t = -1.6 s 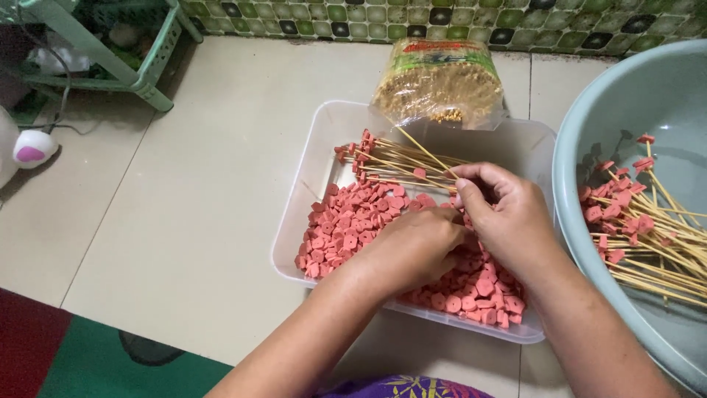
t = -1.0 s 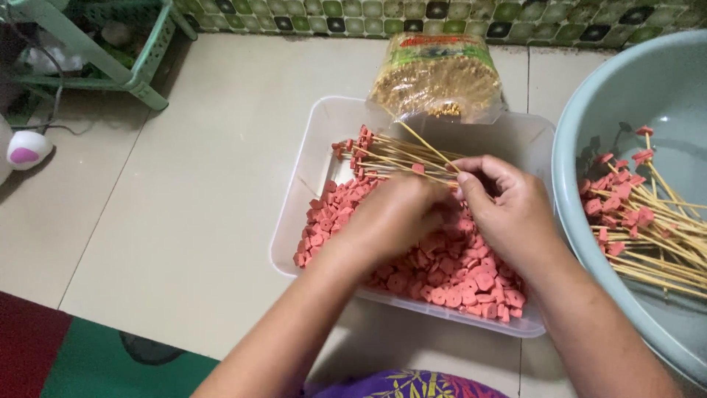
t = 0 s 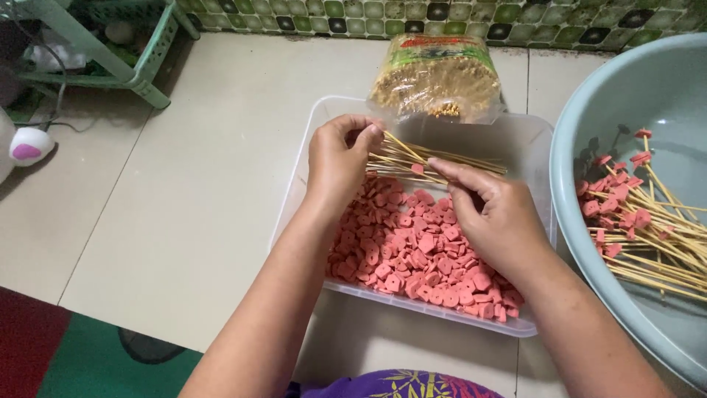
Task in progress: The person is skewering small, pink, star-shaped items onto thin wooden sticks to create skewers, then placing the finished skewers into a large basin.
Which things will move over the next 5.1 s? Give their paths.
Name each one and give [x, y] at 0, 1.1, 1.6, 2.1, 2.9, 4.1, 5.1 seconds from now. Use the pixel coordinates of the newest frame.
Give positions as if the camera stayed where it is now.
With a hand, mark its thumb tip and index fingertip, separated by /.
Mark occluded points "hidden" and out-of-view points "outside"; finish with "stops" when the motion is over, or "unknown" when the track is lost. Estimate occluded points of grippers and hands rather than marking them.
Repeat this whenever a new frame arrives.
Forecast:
left hand: [375, 132]/[380, 131] [382, 132]/[377, 125] [387, 138]/[386, 127] [364, 139]/[363, 130] [396, 118]/[390, 106] [424, 122]/[418, 122] [462, 272]/[457, 230]
right hand: [455, 193]/[432, 164] [463, 196]/[436, 164] [463, 195]/[438, 165] [467, 189]/[455, 181] [457, 210]/[460, 178] [459, 208]/[463, 178] [457, 190]/[442, 175]

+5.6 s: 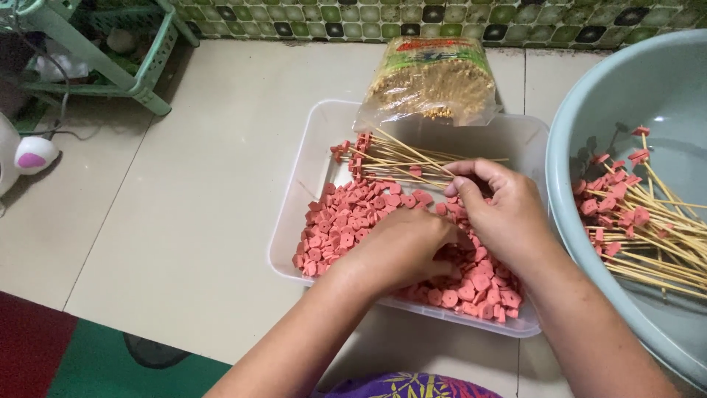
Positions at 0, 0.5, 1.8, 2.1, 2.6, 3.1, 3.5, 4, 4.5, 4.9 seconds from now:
thin wooden stick: [442, 169] [442, 170] [440, 170] [440, 168] [435, 171] [421, 167] stops
left hand: [446, 274]/[447, 256] [441, 248]/[456, 241] [437, 225]/[454, 215] [412, 189]/[430, 184] [375, 144]/[375, 138] [363, 145]/[373, 133] [354, 135]/[361, 124] [362, 140]/[360, 125] [372, 146]/[363, 127] [372, 145]/[368, 132]

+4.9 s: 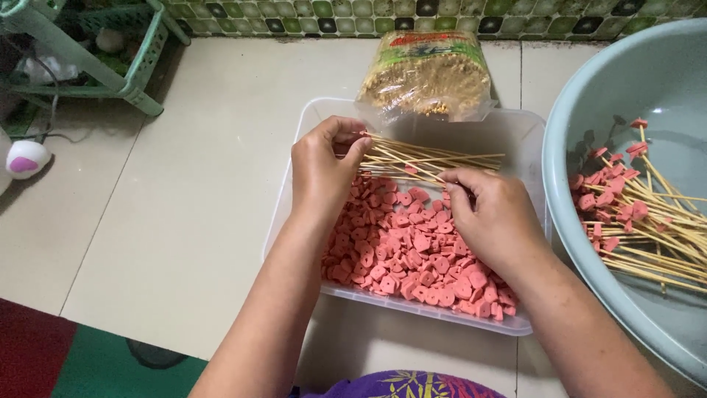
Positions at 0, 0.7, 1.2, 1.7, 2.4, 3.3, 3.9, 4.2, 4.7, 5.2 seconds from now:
thin wooden stick: [420, 168] [424, 165] [432, 168] [432, 165] [435, 167] [436, 159] [436, 163] [438, 166] [438, 159] [433, 145]
small pink slice: [363, 135] [368, 134] [373, 134] [370, 125] [373, 130] [376, 116] [374, 130] [374, 132] [370, 138] [360, 138]
left hand: [367, 144]/[363, 131] [360, 136]/[363, 125] [363, 134]/[366, 130] [370, 137]/[369, 132] [368, 141]/[367, 131] [369, 129]/[373, 116] [370, 143]/[367, 127] [366, 142]/[369, 129] [365, 144]/[364, 134] [362, 150]/[357, 137]
right hand: [457, 192]/[441, 182] [460, 189]/[443, 184] [462, 187]/[445, 181] [461, 185]/[446, 178] [459, 184]/[448, 175] [460, 183]/[448, 173] [465, 185]/[450, 174] [466, 187]/[449, 177] [463, 170]/[450, 164] [464, 160]/[447, 146]

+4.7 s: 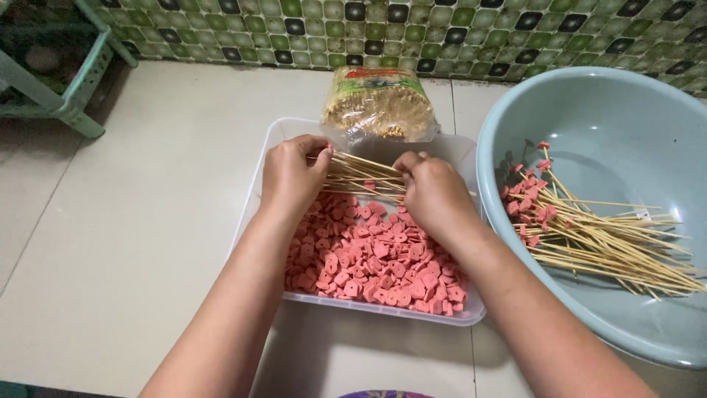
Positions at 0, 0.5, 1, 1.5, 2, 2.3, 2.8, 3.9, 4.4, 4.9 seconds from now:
thin wooden stick: hidden hidden hidden hidden hidden hidden hidden [410, 153] [395, 168] [394, 170]
left hand: [325, 154]/[323, 146] [322, 161]/[316, 150] [326, 161]/[321, 152] [327, 155]/[319, 150] [352, 127]/[351, 86] [348, 116]/[349, 103] [351, 113]/[348, 107] [374, 220]/[388, 208] [371, 199]/[384, 183] [371, 203]/[380, 191]
right hand: [410, 177]/[399, 173] [410, 169]/[395, 158] [405, 167]/[403, 167] [404, 180]/[403, 168] [402, 192]/[406, 187] [398, 188]/[404, 189] [401, 181]/[406, 183] [424, 176]/[405, 165] [405, 182]/[409, 188] [402, 182]/[407, 187]

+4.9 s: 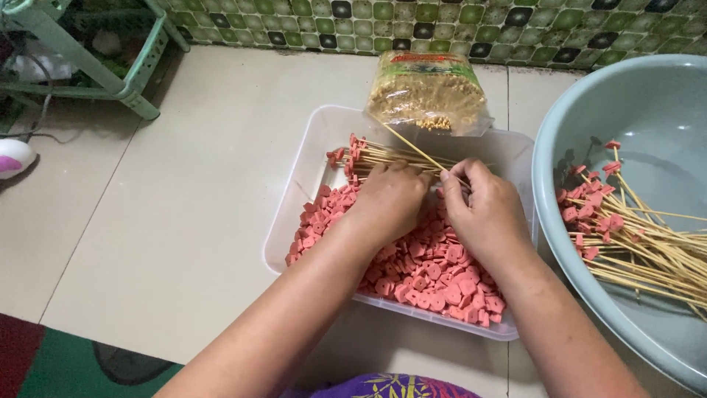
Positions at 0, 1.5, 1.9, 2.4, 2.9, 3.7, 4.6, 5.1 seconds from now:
thin wooden stick: [437, 165] [444, 163] [445, 163] [445, 160] [444, 161] [450, 158] stops
left hand: [410, 197]/[420, 185] [475, 250]/[486, 226] [466, 255]/[479, 229] [476, 264]/[489, 234] [474, 265]/[482, 243] [467, 287]/[476, 269] [449, 310]/[450, 285] [418, 273]/[436, 244]
right hand: [446, 178]/[451, 183] [451, 173]/[456, 179] [452, 170]/[457, 178] [454, 170]/[458, 178] [453, 170]/[457, 178] [456, 167]/[457, 175] [456, 171]/[456, 176] [456, 173]/[455, 179]

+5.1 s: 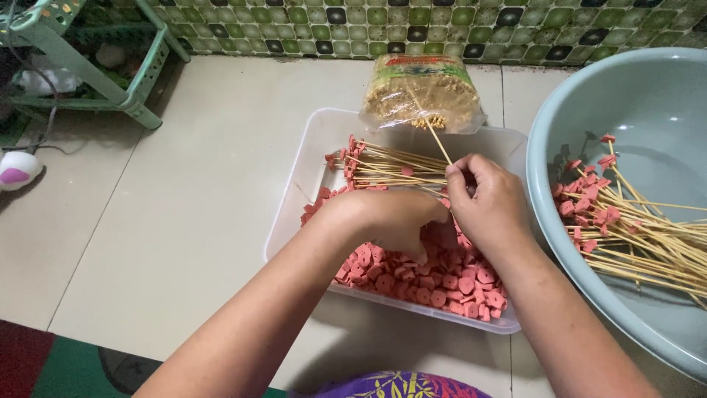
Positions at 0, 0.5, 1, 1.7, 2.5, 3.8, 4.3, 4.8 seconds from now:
thin wooden stick: [446, 155] [447, 155] [447, 157] [448, 158] [429, 176] stops
left hand: [419, 271]/[436, 242] [413, 249]/[410, 231] [399, 243]/[409, 224] [414, 237]/[417, 207] [410, 179]/[406, 170] [374, 140]/[370, 128] [380, 144]/[371, 127] [387, 146]/[376, 141]
right hand: [453, 171]/[453, 177] [453, 173]/[450, 180] [452, 173]/[450, 177] [454, 165]/[452, 181] [441, 185]/[444, 200] [447, 191]/[435, 188] stops

